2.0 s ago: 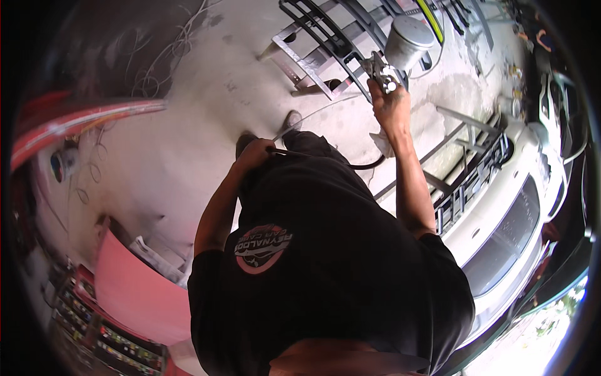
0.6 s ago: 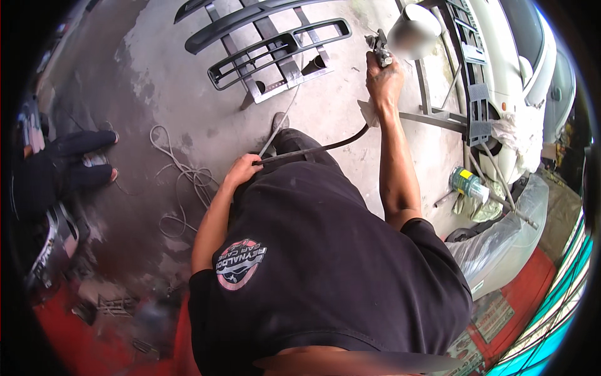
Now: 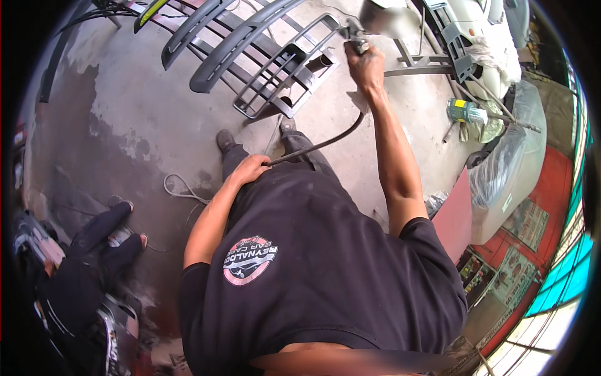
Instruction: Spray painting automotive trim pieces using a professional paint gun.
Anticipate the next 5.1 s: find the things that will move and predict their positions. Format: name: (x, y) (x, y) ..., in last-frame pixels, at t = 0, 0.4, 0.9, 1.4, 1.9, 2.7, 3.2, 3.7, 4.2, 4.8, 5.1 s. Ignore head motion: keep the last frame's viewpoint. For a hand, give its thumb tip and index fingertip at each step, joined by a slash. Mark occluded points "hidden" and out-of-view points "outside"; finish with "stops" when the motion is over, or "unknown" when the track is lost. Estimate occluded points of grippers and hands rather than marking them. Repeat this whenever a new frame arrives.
metal paint spray gun with cup: (366, 28) (341, 34) (367, 16) (320, 69) (292, 95) (263, 72) (263, 66) (273, 79) (203, 105) (244, 122) (250, 148)
long air hose: (321, 145) (299, 161) (303, 143) (289, 195) (283, 214) (233, 202) (229, 199) (221, 204) (222, 214) (247, 213) (237, 220)
left hand: (269, 168)/(269, 162) (258, 173)/(260, 168) (259, 167)/(261, 163) (253, 181)/(259, 174) (248, 197)/(254, 189) (212, 186)/(219, 181) (213, 183)/(220, 179) (209, 190)/(219, 184) (207, 188)/(216, 181) (221, 192)/(226, 185) (217, 199)/(222, 192)
right hand: (348, 46)/(354, 48) (320, 51)/(329, 55) (342, 33)/(357, 38) (298, 98)/(312, 97) (281, 123)/(292, 120) (240, 99)/(255, 96) (242, 91)/(259, 93) (235, 98)/(255, 105) (188, 140)/(204, 129) (229, 153)/(238, 140) (224, 175)/(236, 162)

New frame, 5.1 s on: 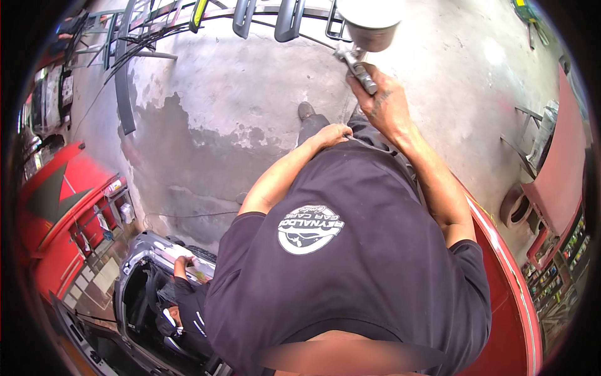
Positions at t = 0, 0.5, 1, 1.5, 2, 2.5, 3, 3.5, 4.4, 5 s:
metal paint spray gun with cup: (362, 49) (305, 66) (216, 62) (397, 62) (403, 25) (419, 35) outside (389, 19) (351, 36) outside
long air hose: (376, 149) (338, 157) (291, 140) (353, 161) (419, 142) (435, 136) (447, 92) (438, 121) (431, 115) (441, 27)
left hand: (348, 143)/(351, 135) (323, 149)/(328, 142) (303, 144)/(311, 138) (331, 151)/(337, 143) (379, 151)/(386, 140) (397, 140)/(397, 132) (411, 134)/(409, 121) (403, 134)/(401, 128) (402, 123)/(402, 114) (412, 76)/(410, 70)
right hand: (348, 82)/(354, 69) (288, 96)/(298, 86) (217, 93)/(226, 80) (364, 81)/(374, 80) (398, 53)/(405, 47) (422, 65)/(420, 56) outside (402, 50)/(402, 44) (377, 66)/(375, 54) outside

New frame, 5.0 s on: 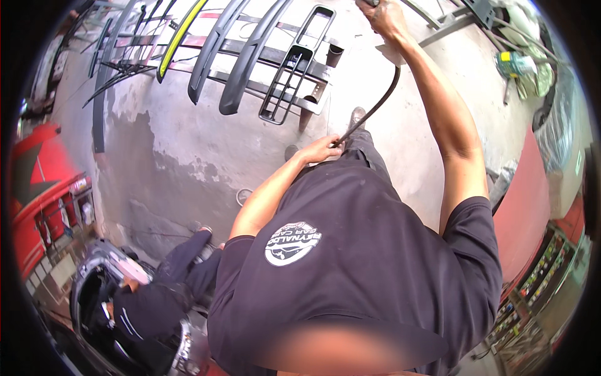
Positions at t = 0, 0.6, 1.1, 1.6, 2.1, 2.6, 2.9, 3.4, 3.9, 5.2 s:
metal paint spray gun with cup: (372, 3) (347, 2) (349, 33) (391, 7) (368, 43) (394, 27) (373, 40) outside outside outside
long air hose: (374, 109) (398, 102) (400, 118) (398, 105) (403, 127) (402, 126) (402, 111) (401, 44) outside outside
left hand: (341, 153)/(342, 145) (362, 141)/(357, 136) (356, 142)/(353, 137) (362, 142)/(358, 139) (355, 152)/(348, 146) (357, 146)/(354, 143) (358, 133)/(354, 130) (358, 101)/(352, 103) (355, 43)/(355, 44) outside
right hand: (357, 0)/(365, 3) (353, 15)/(350, 15) (366, 57)/(360, 49) (391, 15)/(392, 16) (377, 65)/(371, 60) (393, 51)/(392, 55) (394, 67)/(391, 65) outside outside outside

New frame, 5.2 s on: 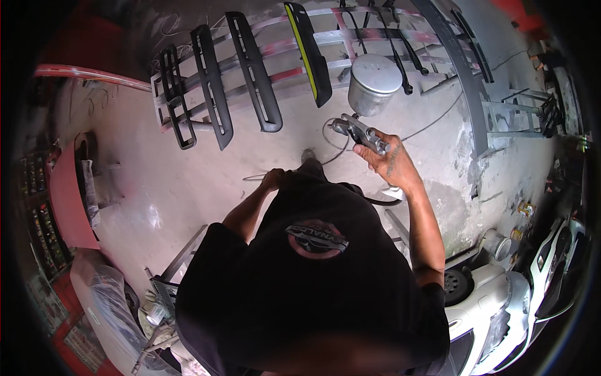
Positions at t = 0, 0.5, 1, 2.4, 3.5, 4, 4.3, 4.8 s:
metal paint spray gun with cup: (363, 115) (382, 52) outside outside outside (381, 33) (390, 9) (389, 88)
long air hose: (374, 201) (412, 151) (402, 100) (425, 77) (425, 101) (429, 117) (421, 109) (405, 169)
left hand: (289, 177)/(283, 178) (315, 174)/(312, 174) (345, 166)/(343, 161) (386, 153)/(383, 145) (370, 170)/(366, 168) (371, 168)/(367, 166) (366, 171)/(364, 168) (334, 185)/(332, 182)
right hand: (355, 148)/(362, 140) (381, 79)/(389, 84) outside/(364, 1) outside (388, 8)/(384, 6) (403, 51)/(394, 45) (389, 16)/(383, 12) (399, 113)/(397, 102)

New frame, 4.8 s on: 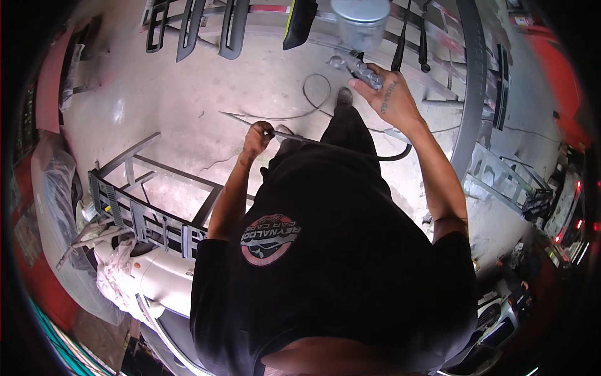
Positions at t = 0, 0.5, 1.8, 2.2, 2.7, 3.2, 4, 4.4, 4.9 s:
metal paint spray gun with cup: (358, 51) (306, 78) outside (263, 47) outside outside outside outside outside
long air hose: (346, 150) (310, 163) (208, 120) (169, 128) (174, 42) (161, 49) (152, 20) (141, 45) (151, 19)
left hand: (272, 135)/(272, 132) (250, 139)/(250, 136) (182, 105)/(184, 100) (153, 100)/(153, 96) (144, 83)/(147, 81) (138, 69)/(141, 69) (125, 54)/(129, 55) (127, 51)/(130, 52) (126, 47)/(130, 48)
right hand: (354, 81)/(363, 71) (301, 109)/(314, 98) (255, 3)/(275, 4) (238, 60)/(245, 75) outside outside outside outside outside

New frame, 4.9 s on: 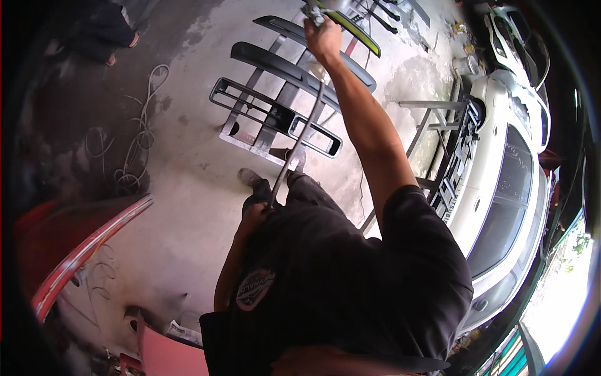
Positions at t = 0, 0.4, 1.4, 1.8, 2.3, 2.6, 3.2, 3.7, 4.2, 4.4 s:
metal paint spray gun with cup: (317, 9) (389, 62) (464, 118) (473, 111) (469, 84) (468, 78) (467, 76) (464, 80) (461, 76) (461, 75)
long air hose: (300, 139) (328, 163) (446, 172) (450, 150) (465, 127) (470, 121) (471, 122) (469, 125) (468, 122) (468, 120)
black trim piece with yellow stripe: (349, 27) (349, 27) (349, 27) (349, 27) (349, 21) (355, 17) (348, 19) stops
left hand: (272, 212)/(271, 210) (271, 211)/(271, 208) (364, 72)/(360, 71) (318, 29)/(310, 30) (326, 28)/(322, 28) (329, 23)/(326, 24) (325, 24)/(318, 23) (313, 23)/(324, 17) (311, 23)/(321, 19) (311, 24)/(319, 21)
right hand: (306, 23)/(317, 24) (370, 71)/(376, 78) (456, 128)/(451, 132) (468, 120)/(463, 123) (465, 93)/(461, 98) (466, 88)/(461, 93) (465, 85)/(460, 90) (461, 91)/(457, 94) (458, 87)/(455, 92) (458, 85)/(455, 90)

